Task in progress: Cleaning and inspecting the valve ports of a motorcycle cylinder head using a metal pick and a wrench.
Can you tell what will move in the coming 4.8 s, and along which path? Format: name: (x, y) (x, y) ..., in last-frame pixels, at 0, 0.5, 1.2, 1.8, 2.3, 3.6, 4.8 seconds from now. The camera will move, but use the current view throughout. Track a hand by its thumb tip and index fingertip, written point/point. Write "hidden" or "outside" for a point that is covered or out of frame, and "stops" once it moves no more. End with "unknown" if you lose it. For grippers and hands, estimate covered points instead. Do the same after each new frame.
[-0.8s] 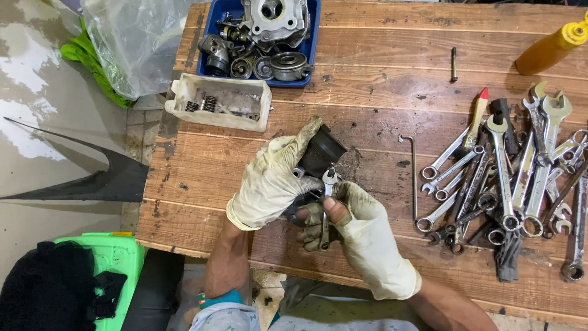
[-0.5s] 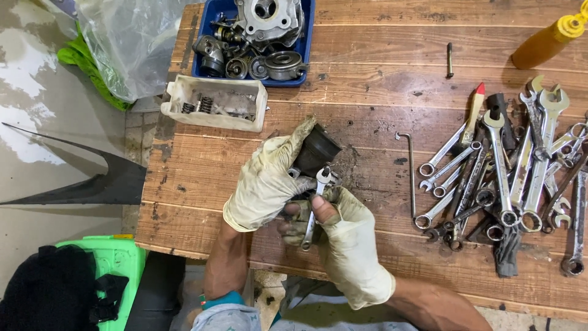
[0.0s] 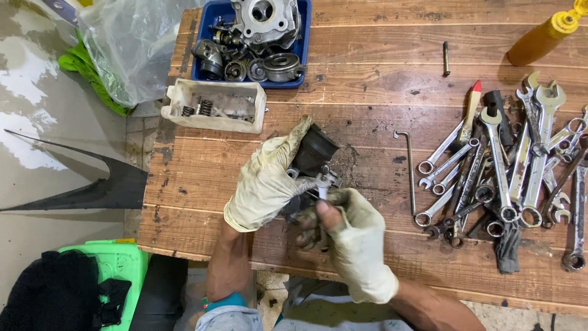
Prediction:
small silver combination wrench: (323, 206) (389, 201) (366, 198) (360, 196) (365, 191) (378, 172) (370, 177)
left hand: (321, 182)/(304, 121) (318, 181)/(304, 117) (325, 158)/(327, 116) (328, 168)/(325, 119) (322, 157)/(325, 119) (320, 160)/(322, 120) (330, 159)/(322, 122)
right hand: (322, 204)/(328, 205) (381, 201)/(384, 188) (370, 218)/(376, 195) (358, 211)/(368, 186) (372, 204)/(370, 184) (386, 177)/(376, 178) (376, 179)/(366, 190)

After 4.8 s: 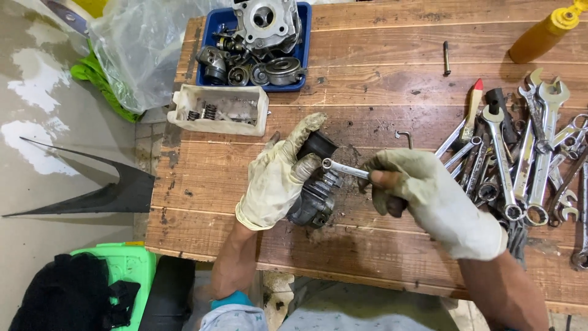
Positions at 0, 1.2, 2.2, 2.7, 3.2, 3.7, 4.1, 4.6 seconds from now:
small silver combination wrench: (366, 175) (361, 178) (359, 183) (359, 163) (343, 183) (337, 187) (349, 169) (337, 201)
left hand: (327, 158)/(318, 122) (322, 160)/(317, 119) (324, 160)/(316, 119) (310, 156)/(315, 121) (322, 151)/(316, 121) (325, 152)/(320, 121) (327, 152)/(319, 118) (319, 156)/(315, 115)
right hand: (372, 177)/(363, 187) (387, 183)/(363, 195) (365, 189)/(358, 205) (348, 184)/(346, 168) (334, 171)/(332, 177) (330, 173)/(339, 184) (337, 182)/(343, 174) (334, 201)/(334, 209)

